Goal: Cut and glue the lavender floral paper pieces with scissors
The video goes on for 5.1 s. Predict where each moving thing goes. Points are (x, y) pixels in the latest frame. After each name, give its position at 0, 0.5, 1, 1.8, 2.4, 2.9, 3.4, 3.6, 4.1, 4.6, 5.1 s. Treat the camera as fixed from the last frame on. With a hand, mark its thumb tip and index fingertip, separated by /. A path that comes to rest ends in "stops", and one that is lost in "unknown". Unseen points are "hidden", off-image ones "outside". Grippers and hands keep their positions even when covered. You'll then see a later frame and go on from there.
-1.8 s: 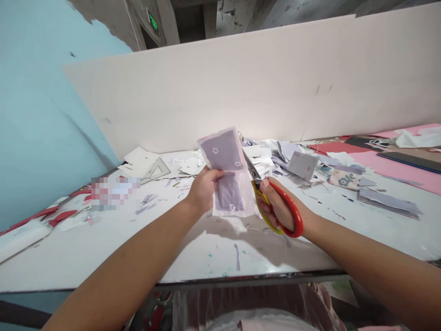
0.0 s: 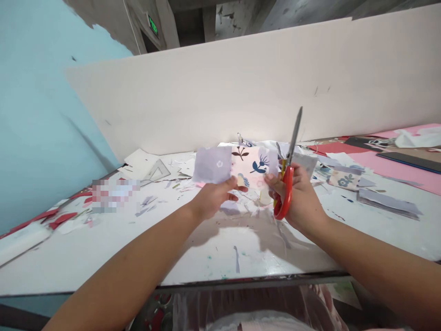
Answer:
red and yellow handled scissors: (287, 171) (289, 173) (286, 170) (269, 184) (266, 187) (280, 178) (288, 175) (289, 176) (273, 185) (261, 196) (254, 196)
lavender floral paper piece: (236, 166) (234, 185) (240, 195) (232, 182) (231, 177) (232, 193) (235, 178) (234, 183) (232, 175) (206, 162) (222, 182)
left hand: (236, 178)/(237, 182) (223, 185)/(211, 189) (230, 196)/(218, 195) (221, 185)/(212, 187) (220, 182)/(209, 185) (227, 186)/(230, 183) (229, 176)/(233, 181) (260, 218)/(258, 207) (242, 188)/(242, 208) (218, 162)/(226, 174) (235, 183)/(237, 213)
right hand: (268, 174)/(281, 166) (259, 181)/(275, 172) (263, 179)/(277, 170) (255, 200)/(260, 182) (255, 189)/(260, 189) (264, 176)/(269, 180) (265, 176)/(273, 175) (264, 179)/(274, 175) (248, 196)/(257, 187) (257, 192)/(258, 204) (252, 190)/(245, 207)

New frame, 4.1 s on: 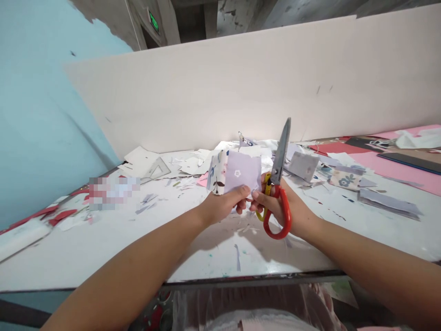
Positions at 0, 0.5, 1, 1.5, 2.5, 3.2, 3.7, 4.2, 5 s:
red and yellow handled scissors: (277, 184) (265, 195) (259, 195) (265, 185) (261, 198) (261, 195) stops
lavender floral paper piece: (236, 173) (209, 160) (225, 180) (226, 175) (200, 156) (209, 159) (209, 159) (214, 160) (214, 161)
left hand: (246, 187)/(245, 206) (221, 160)/(229, 172) (238, 182)/(240, 211) (236, 177)/(247, 199) (214, 157)/(223, 183) (226, 162)/(229, 191) (227, 162)/(231, 191) (231, 164)/(233, 194) (232, 166)/(235, 196)
right hand: (252, 194)/(261, 186) (261, 190)/(262, 203) (257, 188)/(249, 206) (297, 169)/(250, 202) (255, 192)/(256, 213) (254, 189)/(250, 207) (252, 191)/(256, 211) (264, 188)/(258, 209) (257, 188)/(263, 212)

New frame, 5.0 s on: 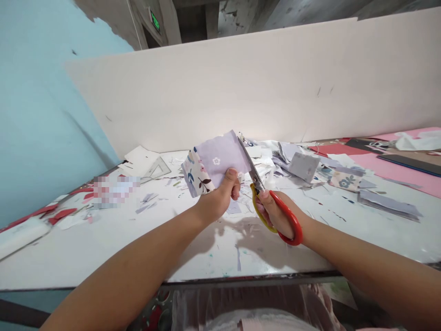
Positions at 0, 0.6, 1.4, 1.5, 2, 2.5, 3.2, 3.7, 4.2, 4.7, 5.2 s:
red and yellow handled scissors: (265, 196) (262, 195) (265, 193) (265, 193) (267, 187) (264, 193) stops
lavender floral paper piece: (215, 162) (220, 165) (226, 168) (226, 168) (225, 167) (211, 158) (210, 158) (211, 158) (214, 159) stops
left hand: (233, 167)/(235, 196) (237, 170)/(236, 199) (243, 177)/(237, 204) (243, 177)/(239, 204) (241, 176)/(238, 203) (220, 161)/(227, 189) (226, 163)/(231, 191) (226, 163)/(231, 192) (228, 164)/(231, 194) (231, 166)/(232, 195) (234, 167)/(233, 197)
right hand: (258, 190)/(264, 213) (261, 195)/(252, 209) (263, 186)/(255, 208) (262, 186)/(258, 210) (261, 184)/(258, 203) (260, 195)/(250, 205) (258, 195)/(254, 212) (256, 194)/(263, 217) (258, 200)/(253, 214) (260, 194)/(255, 213) (260, 190)/(257, 213)

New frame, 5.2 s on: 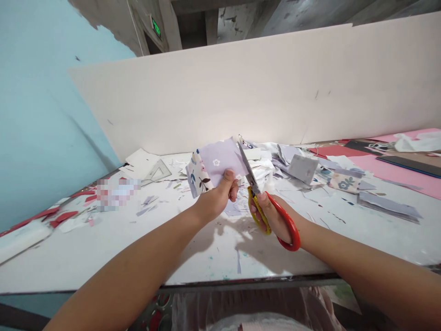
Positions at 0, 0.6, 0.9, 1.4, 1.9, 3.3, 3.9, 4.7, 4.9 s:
lavender floral paper piece: (216, 163) (218, 165) (219, 167) (225, 171) (217, 164) (210, 161) stops
left hand: (232, 169)/(232, 198) (231, 170)/(233, 200) (234, 173)/(234, 202) (241, 179)/(237, 208) (229, 169)/(232, 197) (223, 165)/(229, 193) stops
right hand: (258, 191)/(255, 214) (257, 196)/(247, 210) (258, 191)/(248, 209) (258, 187)/(256, 210) (260, 190)/(250, 203) unknown

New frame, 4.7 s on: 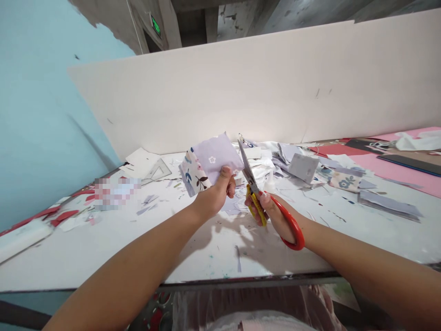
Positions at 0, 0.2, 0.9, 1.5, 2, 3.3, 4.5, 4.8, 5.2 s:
lavender floral paper piece: (212, 161) (212, 161) (212, 160) (211, 161) (221, 166) (218, 165) (227, 171) stops
left hand: (225, 165)/(230, 194) (226, 165)/(231, 195) (225, 164)/(232, 194) (224, 163)/(231, 195) (235, 173)/(237, 203) (231, 170)/(235, 199) (240, 180)/(238, 209) stops
right hand: (264, 192)/(256, 213) (261, 192)/(250, 211) (255, 194)/(258, 213) (255, 194)/(257, 214) (262, 193)/(246, 208) (257, 192)/(258, 213) (260, 186)/(250, 205) (259, 187)/(252, 208) (257, 186)/(263, 211)

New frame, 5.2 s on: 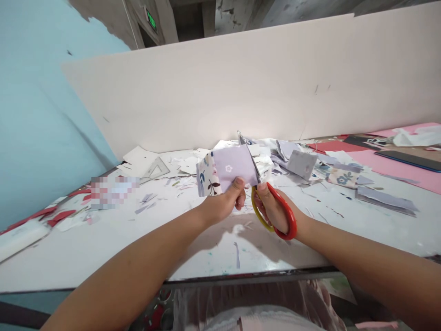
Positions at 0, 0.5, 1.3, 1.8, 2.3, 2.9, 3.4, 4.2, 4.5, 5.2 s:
red and yellow handled scissors: (265, 190) (285, 173) (278, 175) (274, 183) (281, 194) (275, 196) stops
lavender floral paper piece: (227, 169) (241, 177) (231, 164) (215, 159) (215, 163) (229, 171) stops
left hand: (241, 176)/(240, 206) (239, 187)/(243, 190) (234, 172)/(236, 173) (212, 165)/(212, 165) (205, 163)/(208, 165) (218, 169)/(222, 172) (220, 169)/(225, 171) (220, 169)/(225, 169) stops
right hand: (258, 184)/(264, 209) (273, 162)/(266, 180) (265, 182)/(256, 184) (270, 188)/(268, 198) (281, 199)/(296, 210) (278, 199)/(282, 215) (282, 200)/(283, 218) (278, 198)/(292, 218) (276, 199)/(297, 218) (283, 209)/(289, 218)

